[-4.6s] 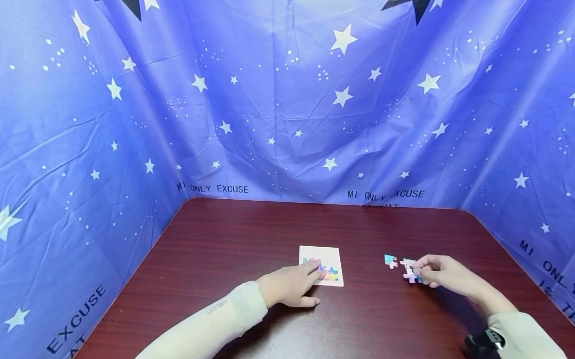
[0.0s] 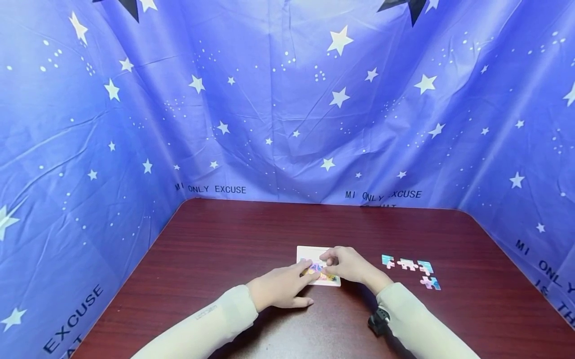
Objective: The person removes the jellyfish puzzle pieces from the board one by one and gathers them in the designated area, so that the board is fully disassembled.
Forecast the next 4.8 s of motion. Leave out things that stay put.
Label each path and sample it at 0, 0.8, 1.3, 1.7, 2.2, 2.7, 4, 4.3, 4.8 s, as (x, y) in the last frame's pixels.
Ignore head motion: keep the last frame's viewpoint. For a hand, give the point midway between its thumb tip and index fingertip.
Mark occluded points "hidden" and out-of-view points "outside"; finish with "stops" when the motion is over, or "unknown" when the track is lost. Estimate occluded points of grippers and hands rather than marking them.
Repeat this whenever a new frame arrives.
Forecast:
pink and purple puzzle piece: (318, 267) (318, 267) (318, 266) (317, 266) (321, 265) (339, 265) (407, 279) stops
right hand: (326, 267) (327, 267) (326, 267) (326, 264) (328, 259) (345, 262) (415, 277) stops

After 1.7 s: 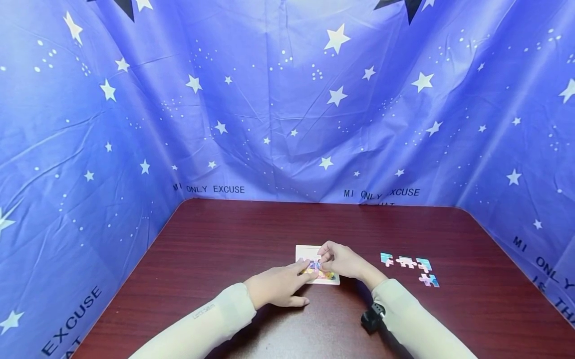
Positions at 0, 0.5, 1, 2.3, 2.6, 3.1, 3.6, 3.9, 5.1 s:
pink and purple puzzle piece: (316, 265) (320, 264) (338, 264) (406, 277) stops
right hand: (325, 263) (326, 258) (344, 261) (413, 274) (418, 276) (417, 276) (417, 276) (417, 276) (387, 266)

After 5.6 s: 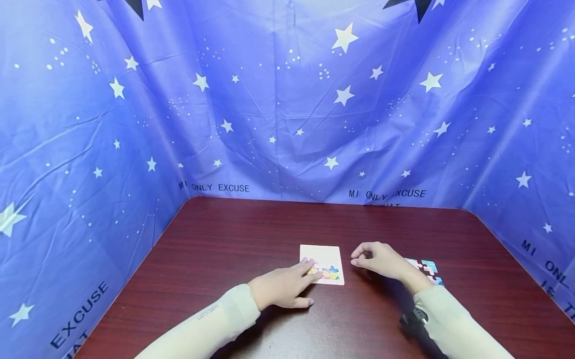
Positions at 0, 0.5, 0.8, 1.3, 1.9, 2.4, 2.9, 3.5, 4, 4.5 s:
right hand: (357, 262) (330, 263) (323, 265) (319, 265) (320, 265) (320, 265) (320, 265) stops

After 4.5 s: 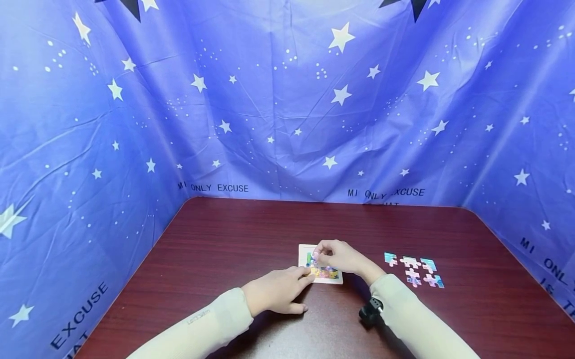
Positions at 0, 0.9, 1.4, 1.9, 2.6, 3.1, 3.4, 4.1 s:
green and purple puzzle piece: (313, 259) (358, 262) (387, 270) (393, 272) stops
right hand: (321, 260) (364, 261) (393, 270) (399, 274) (400, 274) (400, 274) (400, 273) (388, 268)

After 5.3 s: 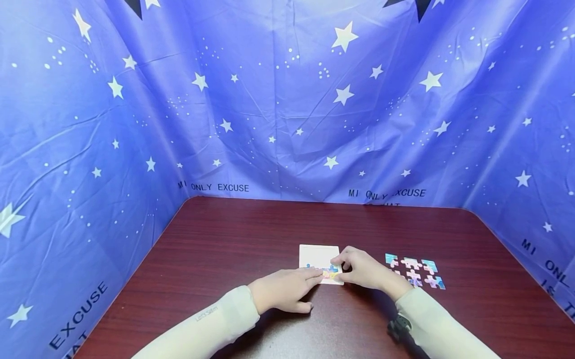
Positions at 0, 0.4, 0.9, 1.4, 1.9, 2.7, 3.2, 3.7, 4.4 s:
yellow and blue corner puzzle piece: (332, 273) (332, 273) (334, 273) (334, 273) (333, 271) (367, 276) (412, 285) (443, 300) (443, 301)
right hand: (338, 272) (338, 274) (338, 275) (338, 273) (340, 269) (372, 270) (417, 280) (449, 294) (453, 296)

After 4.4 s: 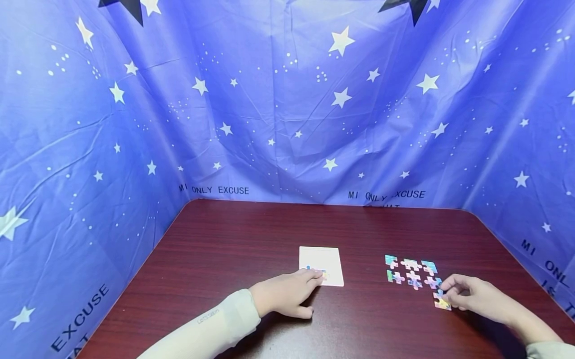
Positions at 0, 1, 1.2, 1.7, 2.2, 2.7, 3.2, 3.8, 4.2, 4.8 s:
left hand: (322, 295) (321, 295) (321, 295) (321, 295) (321, 295) (320, 295) (313, 294) stops
right hand: (452, 297) (443, 292) (427, 284) (383, 274) (343, 276) (329, 278) (331, 278) (331, 278) (331, 277) (329, 272)

